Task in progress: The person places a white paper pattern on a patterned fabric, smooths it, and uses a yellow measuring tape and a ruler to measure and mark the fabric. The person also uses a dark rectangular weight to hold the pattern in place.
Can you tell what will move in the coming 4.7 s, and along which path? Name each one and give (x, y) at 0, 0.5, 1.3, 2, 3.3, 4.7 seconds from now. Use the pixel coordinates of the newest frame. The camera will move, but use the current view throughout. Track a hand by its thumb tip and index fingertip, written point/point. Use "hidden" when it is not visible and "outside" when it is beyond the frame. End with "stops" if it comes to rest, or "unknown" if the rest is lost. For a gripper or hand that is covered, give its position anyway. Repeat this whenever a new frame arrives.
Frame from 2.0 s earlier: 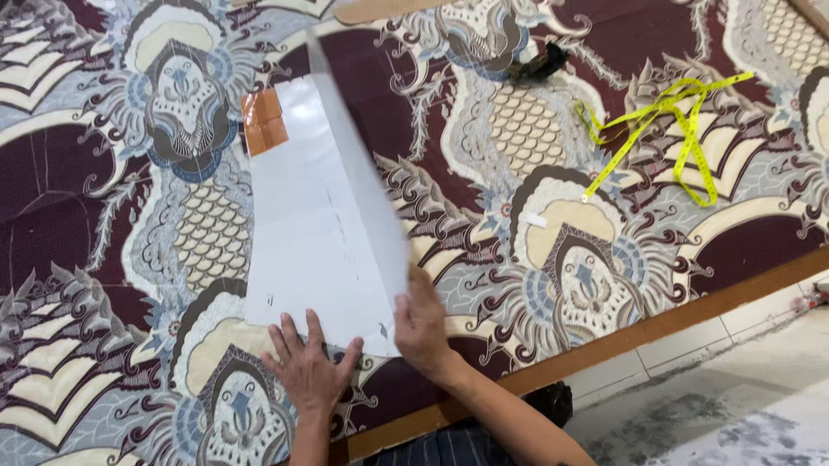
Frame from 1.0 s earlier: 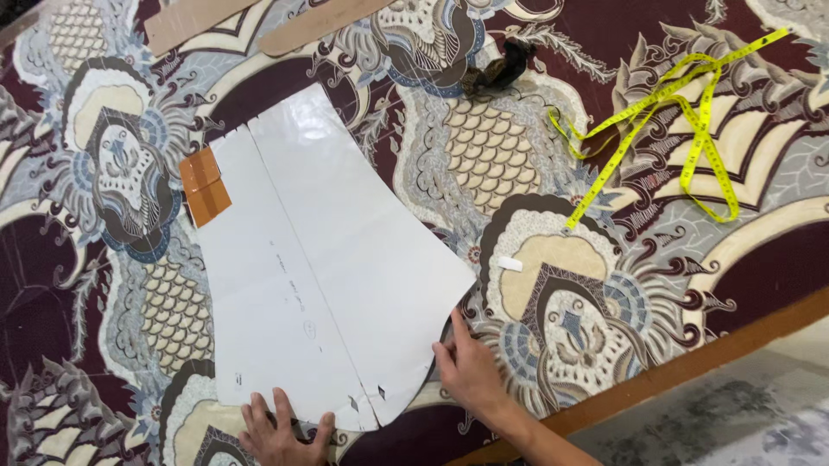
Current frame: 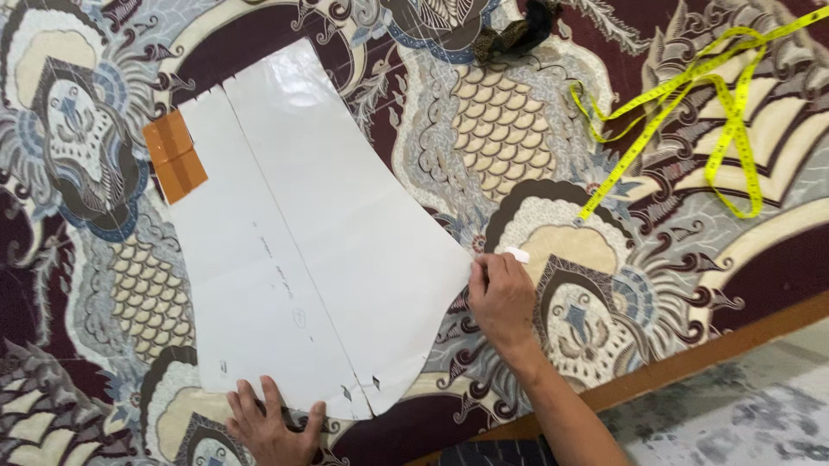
white paper pattern: (301, 239) (294, 258) (298, 244) (325, 247) (292, 230) (308, 247)
white tailor's chalk: (517, 254) (517, 254) (514, 243) (480, 193) (331, 157) (343, 153)
left hand: (319, 403)/(268, 381) (315, 398)/(251, 364) (314, 393)/(263, 358) (287, 375)/(253, 353) (286, 135)/(248, 106) (293, 141)/(260, 109)
right hand: (475, 266)/(481, 265) (472, 255)/(479, 258) (519, 260)/(513, 249) (488, 195)/(471, 192) (317, 151)/(305, 141) (328, 151)/(323, 144)

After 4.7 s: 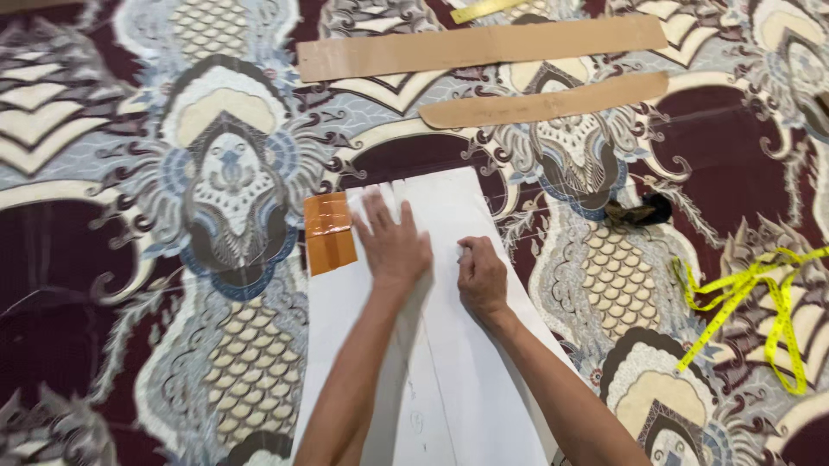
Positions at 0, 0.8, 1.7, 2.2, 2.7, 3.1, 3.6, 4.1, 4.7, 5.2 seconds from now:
white paper pattern: (421, 343) (427, 345) (365, 393) (388, 417) (405, 449) (395, 435) (412, 462) (412, 450) outside outside
dark blue weight with handle: hidden hidden hidden hidden hidden (724, 407) (726, 436) (742, 440) stops
left hand: (424, 236)/(402, 202) (469, 336)/(448, 286) (388, 376)/(370, 358) (419, 397)/(387, 359) outside outside outside outside outside outside
right hand: (468, 252)/(464, 244) (645, 374)/(640, 377) (770, 281)/(775, 284) unknown

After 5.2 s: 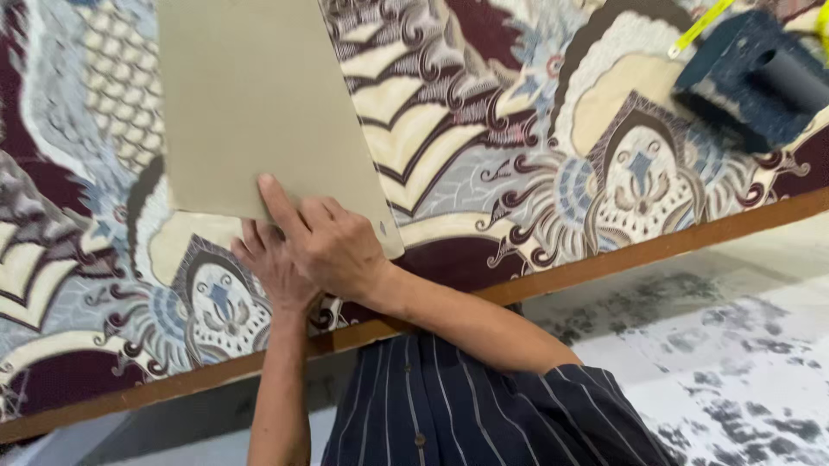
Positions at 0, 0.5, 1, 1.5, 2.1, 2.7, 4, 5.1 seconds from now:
white paper pattern: (266, 91) (267, 95) (267, 48) (272, 39) (270, 37) (276, 24) (334, 49) (345, 50)
left hand: (324, 229)/(278, 199) (333, 226)/(277, 195) (349, 247)/(295, 202) (349, 249)/(301, 203) (346, 242)/(293, 199) (346, 243)/(300, 206) (344, 248)/(286, 205) (347, 241)/(292, 208)
right hand: (286, 228)/(270, 178) (286, 219)/(269, 170) (297, 221)/(273, 173) (302, 224)/(280, 171) (316, 207)/(294, 151) (323, 213)/(296, 165) (503, 156)/(508, 136) (507, 112)/(525, 78)

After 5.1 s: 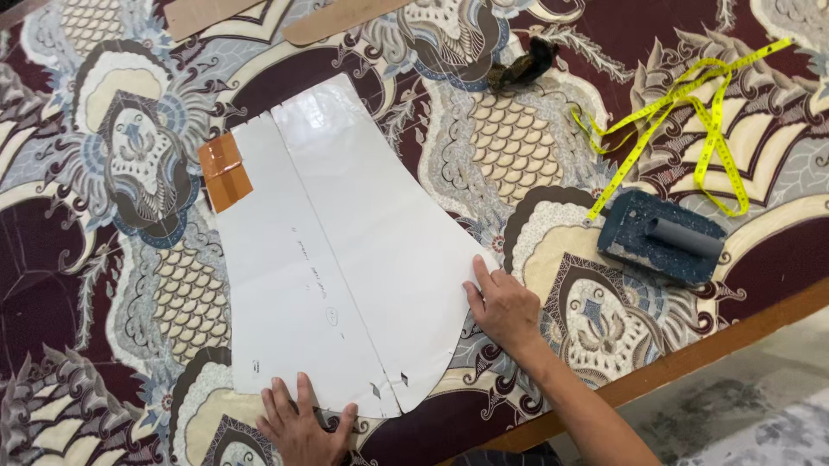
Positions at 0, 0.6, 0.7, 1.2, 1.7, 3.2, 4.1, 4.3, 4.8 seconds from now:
white paper pattern: (339, 252) (344, 269) (342, 260) (344, 270) (318, 300) (355, 249) (315, 270) (303, 278) (300, 294)
dark blue weight with handle: (662, 239) (641, 262) (644, 262) (599, 260) (325, 273) (294, 312) stops
left hand: (349, 405)/(299, 379) (348, 416)/(301, 383) (348, 417)/(300, 383) (352, 420)/(302, 384) (345, 415)/(296, 386) (382, 409)/(362, 368) (342, 393)/(335, 381) (347, 403)/(337, 383) (347, 397)/(332, 390)
right hand: (466, 285)/(476, 258) (628, 273)/(682, 239) (638, 287)/(684, 251) (603, 294)/(638, 255) (351, 297)/(355, 259) (321, 314)/(339, 271) (315, 379)/(304, 346) (311, 386)/(300, 351) (305, 416)/(294, 381)

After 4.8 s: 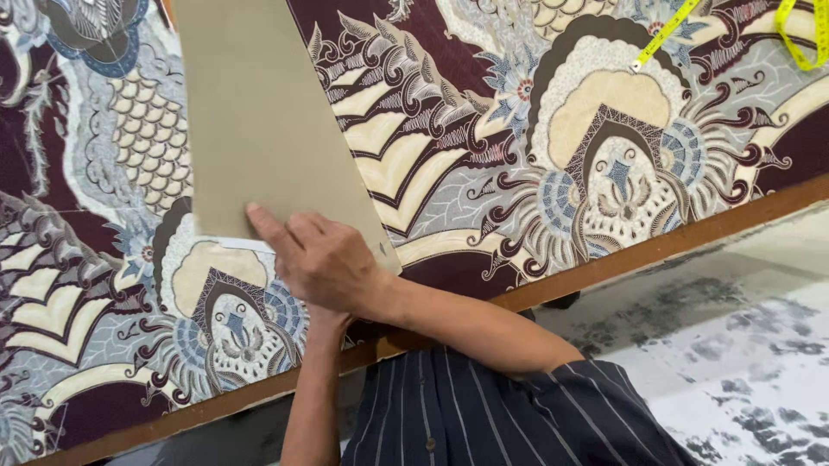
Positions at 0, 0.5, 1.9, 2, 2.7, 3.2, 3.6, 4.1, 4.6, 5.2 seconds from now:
white paper pattern: (272, 116) (253, 125) (327, 79) (336, 82) (330, 94) (273, 121) (266, 114) (259, 111) (271, 85) (343, 55)
dark blue weight with handle: (268, 140) (268, 140) (662, 82) (666, 79) (627, 78) (627, 78) (627, 78) (627, 78) (627, 78) (707, 45)
left hand: (345, 245)/(328, 237) (360, 252)/(325, 224) (348, 237)/(308, 204) (355, 245)/(309, 209) (366, 249)/(320, 215) (350, 243)/(309, 216) (333, 249)/(308, 216) (333, 244)/(307, 211) (343, 238)/(320, 210) (368, 235)/(319, 199)
right hand: (283, 249)/(260, 206) (34, 266)/(33, 250) (623, 94)/(729, 41) (625, 92)/(729, 41) (424, 137)/(456, 87) (302, 247)/(286, 206) (312, 253)/(284, 206) (307, 247)/(278, 203) (319, 234)/(290, 186) (700, 69)/(818, 30)

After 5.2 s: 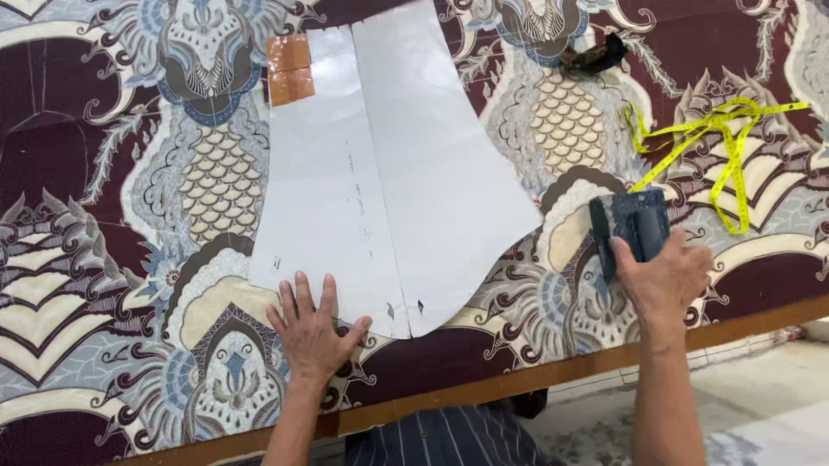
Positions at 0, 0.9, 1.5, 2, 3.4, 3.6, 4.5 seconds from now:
white paper pattern: (382, 175) (374, 188) (337, 171) (352, 144) stops
white tailor's chalk: hidden hidden hidden (282, 73) (249, 17) (265, 50) (259, 110)
dark blue weight with handle: (631, 230) (372, 182) (333, 186) (353, 149) stops
left hand: (366, 320)/(327, 281) (363, 319)/(322, 277) (318, 294)/(286, 264) (311, 183)/(290, 162) (308, 169)/(293, 149) (310, 172)/(295, 152) (318, 181)/(292, 155)
right hand: (620, 242)/(678, 235) (383, 221)/(407, 184) (338, 154)/(345, 146) (278, 75)/(284, 74) (245, 10)/(249, 10) (259, 40)/(265, 38) (252, 100)/(259, 100)

